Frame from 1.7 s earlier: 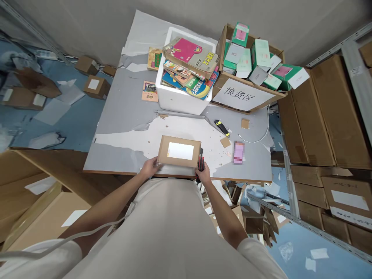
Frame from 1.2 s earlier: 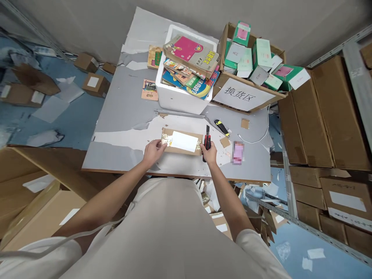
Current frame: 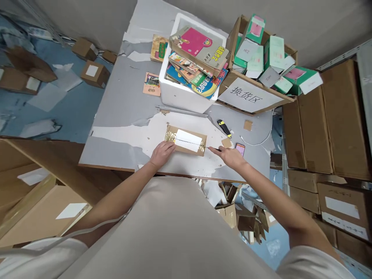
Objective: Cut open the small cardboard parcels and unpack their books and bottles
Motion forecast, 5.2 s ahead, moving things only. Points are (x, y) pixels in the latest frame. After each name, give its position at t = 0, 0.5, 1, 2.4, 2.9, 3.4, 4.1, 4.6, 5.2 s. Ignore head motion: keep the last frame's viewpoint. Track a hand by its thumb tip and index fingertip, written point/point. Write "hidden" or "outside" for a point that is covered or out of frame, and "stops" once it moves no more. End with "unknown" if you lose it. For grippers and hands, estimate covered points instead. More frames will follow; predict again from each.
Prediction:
red and black utility knife: (220, 150) (222, 158) (220, 158) (215, 168) (220, 179) (201, 152) (198, 166) (214, 141) (215, 154)
left hand: (173, 150)/(176, 148) (181, 155)/(182, 136) (182, 156)/(184, 130) (184, 155)/(187, 131) (187, 153)/(184, 128) (171, 149)/(172, 139) (181, 124)/(180, 117) (167, 144)/(160, 136) (183, 152)/(179, 127)
right hand: (223, 153)/(208, 146) (219, 159)/(218, 149) (213, 158)/(212, 147) (211, 170)/(210, 157) (214, 177)/(216, 167) (193, 146)/(196, 144) (192, 164)/(191, 161) (209, 141)/(209, 140) (209, 156)/(210, 146)

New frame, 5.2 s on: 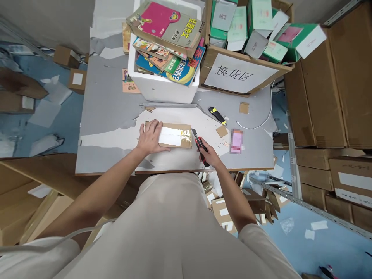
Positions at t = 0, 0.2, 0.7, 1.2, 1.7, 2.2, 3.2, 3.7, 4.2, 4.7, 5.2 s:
small cardboard parcel: (171, 136) (171, 136) (171, 135) (171, 135) (170, 135) (167, 134) (166, 130) (166, 127) (166, 130) (166, 129) (168, 135)
red and black utility knife: (201, 147) (202, 148) (199, 144) (197, 148) (199, 156) (205, 144) (200, 157) stops
left hand: (171, 148)/(163, 122) (171, 149)/(162, 123) (172, 146)/(161, 123) (172, 146)/(162, 123) (172, 145)/(161, 123) (168, 154)/(168, 141) (167, 158)/(168, 144) (152, 148)/(151, 120) (152, 142)/(151, 119) (164, 142)/(163, 136) (163, 149)/(146, 126)
right hand: (199, 148)/(200, 137) (200, 150)/(201, 138) (200, 149)/(197, 136) (200, 155)/(197, 142) (204, 163)/(202, 149) (208, 153)/(209, 145) (176, 113)/(178, 111) (178, 145)/(175, 132) (182, 149)/(177, 145) (179, 141)/(177, 140) (186, 147)/(190, 136)

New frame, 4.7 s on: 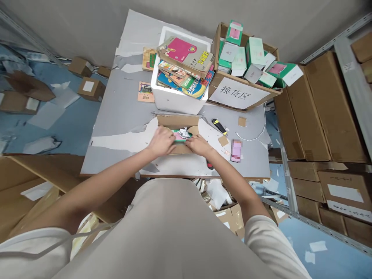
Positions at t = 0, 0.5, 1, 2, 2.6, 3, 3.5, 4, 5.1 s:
small cardboard parcel: (178, 134) (179, 140) (179, 140) (180, 140) (178, 140) (180, 140) (176, 120) stops
green bottle box: (181, 137) (181, 137) (181, 137) (179, 137) (175, 138) (174, 122) (185, 158) (183, 158) hidden
pink bottle: hidden hidden hidden hidden hidden hidden hidden (181, 157) (195, 156)
left hand: (176, 146)/(174, 140) (173, 152)/(160, 131) (172, 155)/(157, 131) (172, 155)/(158, 131) (172, 153)/(158, 131) (171, 146)/(156, 124) (169, 136)/(157, 115) (183, 169)/(181, 144) unknown
right hand: (189, 146)/(186, 145) (194, 152)/(198, 142) (196, 143)/(197, 142) (187, 140)/(187, 131) (177, 143)/(178, 134) (178, 133)/(182, 120) (189, 168)/(187, 159) (185, 161)/(182, 160) (210, 161)/(201, 145)

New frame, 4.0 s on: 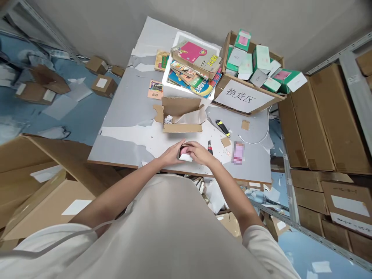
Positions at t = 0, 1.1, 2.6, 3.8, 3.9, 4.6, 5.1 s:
green bottle box: (185, 153) hidden (207, 149) (207, 149) (207, 149) (200, 148) (178, 151)
pink bottle: (184, 151) (199, 145) (198, 134) (213, 145) (214, 145) (243, 145) (201, 144)
right hand: (188, 155)/(184, 154) (213, 152)/(205, 135) (219, 122)/(215, 113) (243, 144)/(237, 131) (241, 143)/(239, 131) (258, 150)/(265, 146) (217, 151)/(222, 144)

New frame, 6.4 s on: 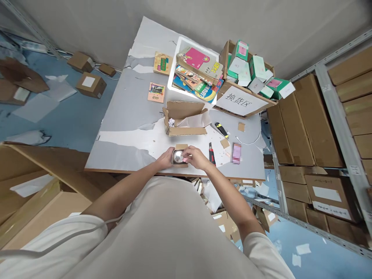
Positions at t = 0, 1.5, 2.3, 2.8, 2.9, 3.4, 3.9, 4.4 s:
small cardboard parcel: (186, 119) (186, 119) (186, 119) (186, 119) (186, 119) (187, 120) (184, 125) (183, 130)
green bottle box: (180, 156) (181, 154) (182, 153) (183, 149) (182, 151) (190, 146) (296, 73) (258, 55)
right hand: (186, 160)/(182, 158) (185, 167)/(185, 156) (181, 164)/(178, 154) (182, 159)/(178, 150) (182, 163)/(177, 154) (188, 154)/(183, 148) (298, 81)/(318, 65) (246, 68)/(260, 57)

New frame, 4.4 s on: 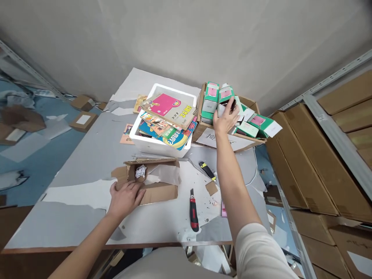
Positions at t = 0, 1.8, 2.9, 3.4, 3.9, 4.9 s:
small cardboard parcel: (152, 181) (153, 203) outside outside hidden hidden
translucent packing wrap: (163, 175) (163, 175) (163, 175) (163, 175) (194, 210) (209, 207)
crumpled white paper: (141, 172) (141, 172) (141, 172) (141, 172) (207, 222) (207, 221)
left hand: (143, 189)/(143, 188) (128, 236)/(129, 207) outside outside (190, 219)/(198, 200) (204, 203)/(201, 202)
right hand: (219, 111)/(232, 100) (162, 238)/(180, 213) outside outside (212, 264)/(222, 248) (215, 247)/(213, 240)

